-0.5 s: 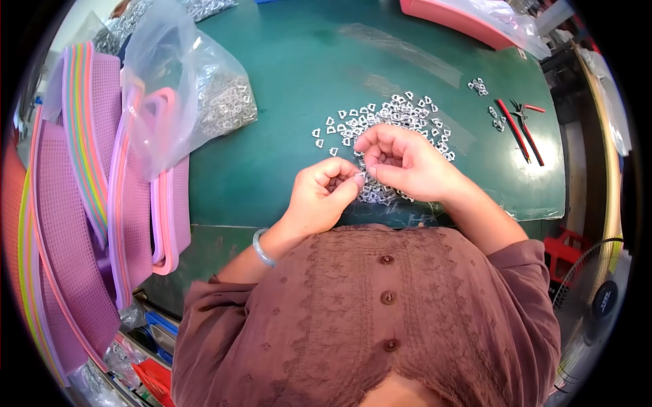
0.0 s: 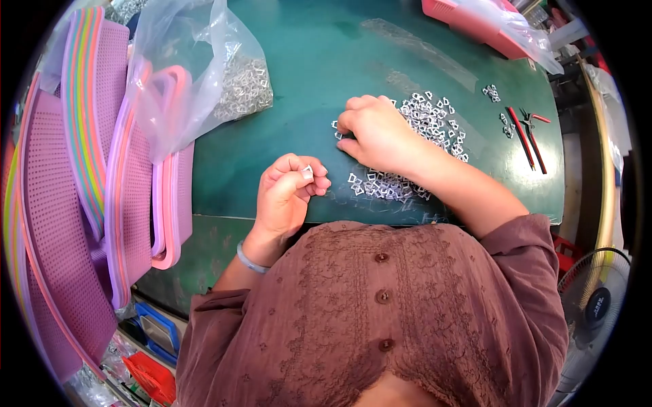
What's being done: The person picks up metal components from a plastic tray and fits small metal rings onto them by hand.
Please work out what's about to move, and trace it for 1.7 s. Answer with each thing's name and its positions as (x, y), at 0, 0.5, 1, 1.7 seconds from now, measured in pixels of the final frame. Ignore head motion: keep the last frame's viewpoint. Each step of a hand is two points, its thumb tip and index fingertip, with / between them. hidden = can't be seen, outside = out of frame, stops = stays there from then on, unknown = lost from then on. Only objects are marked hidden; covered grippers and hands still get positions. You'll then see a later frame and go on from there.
small silver metal component: (308, 173) (315, 170) (339, 159) (336, 136)
small silver metal component: (427, 137) (480, 143) (514, 148) (521, 151)
left hand: (306, 172)/(306, 176) (318, 171)/(309, 177) (334, 153)/(341, 146) (344, 120)/(354, 111)
right hand: (346, 142)/(348, 134) (353, 140)/(355, 135) (512, 152)/(516, 151) (420, 120)/(414, 118)

